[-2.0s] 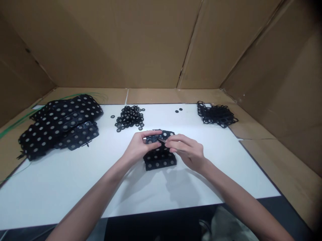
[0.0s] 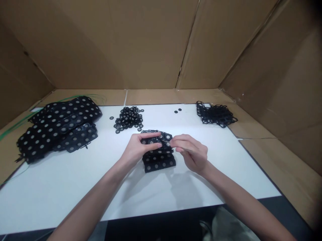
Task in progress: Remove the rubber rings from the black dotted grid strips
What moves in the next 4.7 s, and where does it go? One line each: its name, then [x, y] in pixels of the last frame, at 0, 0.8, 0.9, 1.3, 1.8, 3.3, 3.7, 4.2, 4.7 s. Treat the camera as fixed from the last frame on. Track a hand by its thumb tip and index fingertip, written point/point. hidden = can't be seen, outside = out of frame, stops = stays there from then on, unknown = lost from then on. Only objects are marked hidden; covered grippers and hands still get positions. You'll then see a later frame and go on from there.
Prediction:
metal tweezers: [177, 147] [177, 145] [178, 145] [191, 133] [179, 132] [179, 139] [175, 139] [183, 131] [188, 133]
left hand: [161, 145]/[161, 134] [160, 144]/[159, 133] [160, 144]/[159, 133] [159, 142]/[159, 133] [155, 137]/[153, 121] [166, 145]/[165, 130] [162, 150]/[161, 134] [162, 152]/[165, 143] [160, 147]/[161, 138]
right hand: [178, 150]/[171, 148] [170, 144]/[164, 144] [172, 144]/[166, 143] [192, 132]/[182, 135] [170, 133]/[174, 141] [169, 135]/[174, 146] [167, 140]/[170, 147] [176, 132]/[170, 133] [190, 131]/[178, 124]

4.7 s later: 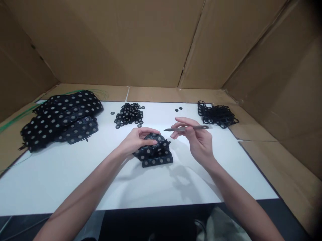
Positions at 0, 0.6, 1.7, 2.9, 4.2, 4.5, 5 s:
black dotted grid strip: [155, 151] [155, 150] [155, 152] [154, 151] [154, 150] [155, 150] [158, 144]
metal tweezers: [186, 129] [183, 137] hidden hidden [190, 124] [176, 131] [188, 125]
left hand: [158, 143]/[160, 134] [160, 142]/[162, 131] [160, 143]/[163, 134] [155, 144]/[161, 135] [153, 140]/[159, 132] [156, 139]/[157, 120] [156, 134]/[157, 126]
right hand: [188, 127]/[176, 120] [170, 136]/[167, 137] [166, 145]/[159, 143] [165, 145]/[159, 144] [183, 123]/[175, 122] [162, 135]/[165, 137] [172, 124]/[174, 128]

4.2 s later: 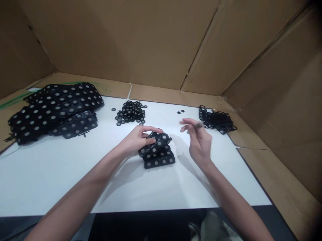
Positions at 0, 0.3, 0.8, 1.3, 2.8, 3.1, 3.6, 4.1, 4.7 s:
black dotted grid strip: [157, 151] [159, 151] [162, 145] [162, 145] [162, 149] stops
metal tweezers: [198, 127] [182, 134] [194, 128] [204, 124] [175, 129] [191, 124] [184, 129] [184, 130] [180, 131]
left hand: [157, 141]/[164, 133] [161, 140]/[162, 120] [162, 135]/[162, 126] [161, 136]/[160, 126] [163, 142]/[163, 132] [162, 140]/[164, 130] [164, 140]/[165, 132] stops
right hand: [190, 126]/[182, 124] [168, 136]/[169, 138] [179, 126]/[179, 130] [195, 121]/[198, 110] [169, 132]/[163, 134] [187, 126]/[182, 125] [182, 130]/[178, 131] [182, 131]/[176, 131] [176, 134]/[169, 135]

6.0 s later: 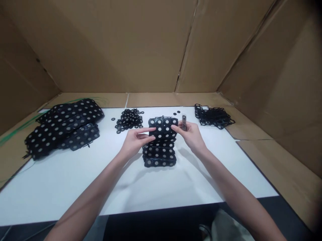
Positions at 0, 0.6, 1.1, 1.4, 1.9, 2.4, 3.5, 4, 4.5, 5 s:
black dotted grid strip: [161, 142] [158, 144] [158, 145] [158, 145] [159, 145] [158, 148] [157, 147] [158, 146] [159, 138] [158, 142]
metal tweezers: [184, 124] [163, 118] [160, 122] [159, 124] [166, 117] [163, 121] [158, 125] [180, 104] [172, 112] [173, 109]
right hand: [173, 125]/[176, 125] [158, 121]/[155, 121] [155, 126]/[152, 126] [153, 128]/[150, 129] [159, 121]/[158, 123] [158, 124]/[155, 126] [153, 129]/[152, 132] [174, 105]/[171, 110] [162, 119]/[171, 121] [171, 107]/[165, 109]

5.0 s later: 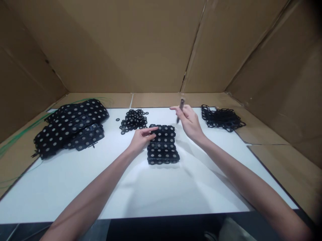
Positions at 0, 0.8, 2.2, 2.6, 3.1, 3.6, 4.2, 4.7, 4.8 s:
metal tweezers: [180, 110] [166, 125] [168, 121] [169, 122] [169, 122] [168, 126] stops
right hand: [178, 109]/[171, 111] [160, 128]/[159, 132] [160, 124]/[159, 127] [162, 126]/[162, 129] stops

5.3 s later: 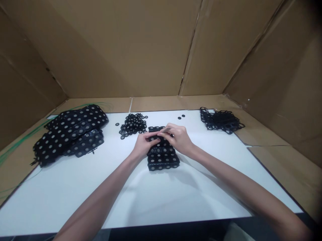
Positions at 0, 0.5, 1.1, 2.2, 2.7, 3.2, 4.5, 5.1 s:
metal tweezers: [165, 130] [164, 131] [181, 110] [173, 118] [167, 127] [166, 128] [166, 132] [169, 128]
left hand: [161, 141]/[161, 132] [162, 140]/[163, 130] [160, 136]/[158, 122] [159, 141]/[159, 134] [157, 144]/[157, 133] [157, 143]/[157, 133] [160, 144]/[162, 135] [159, 142]/[158, 133]
right hand: [159, 133]/[159, 136] [160, 133]/[159, 137] [175, 115]/[175, 120] [170, 119]/[162, 122] [164, 129]/[164, 130] [164, 130]/[164, 131] [162, 135]/[159, 138] [167, 128]/[165, 132]

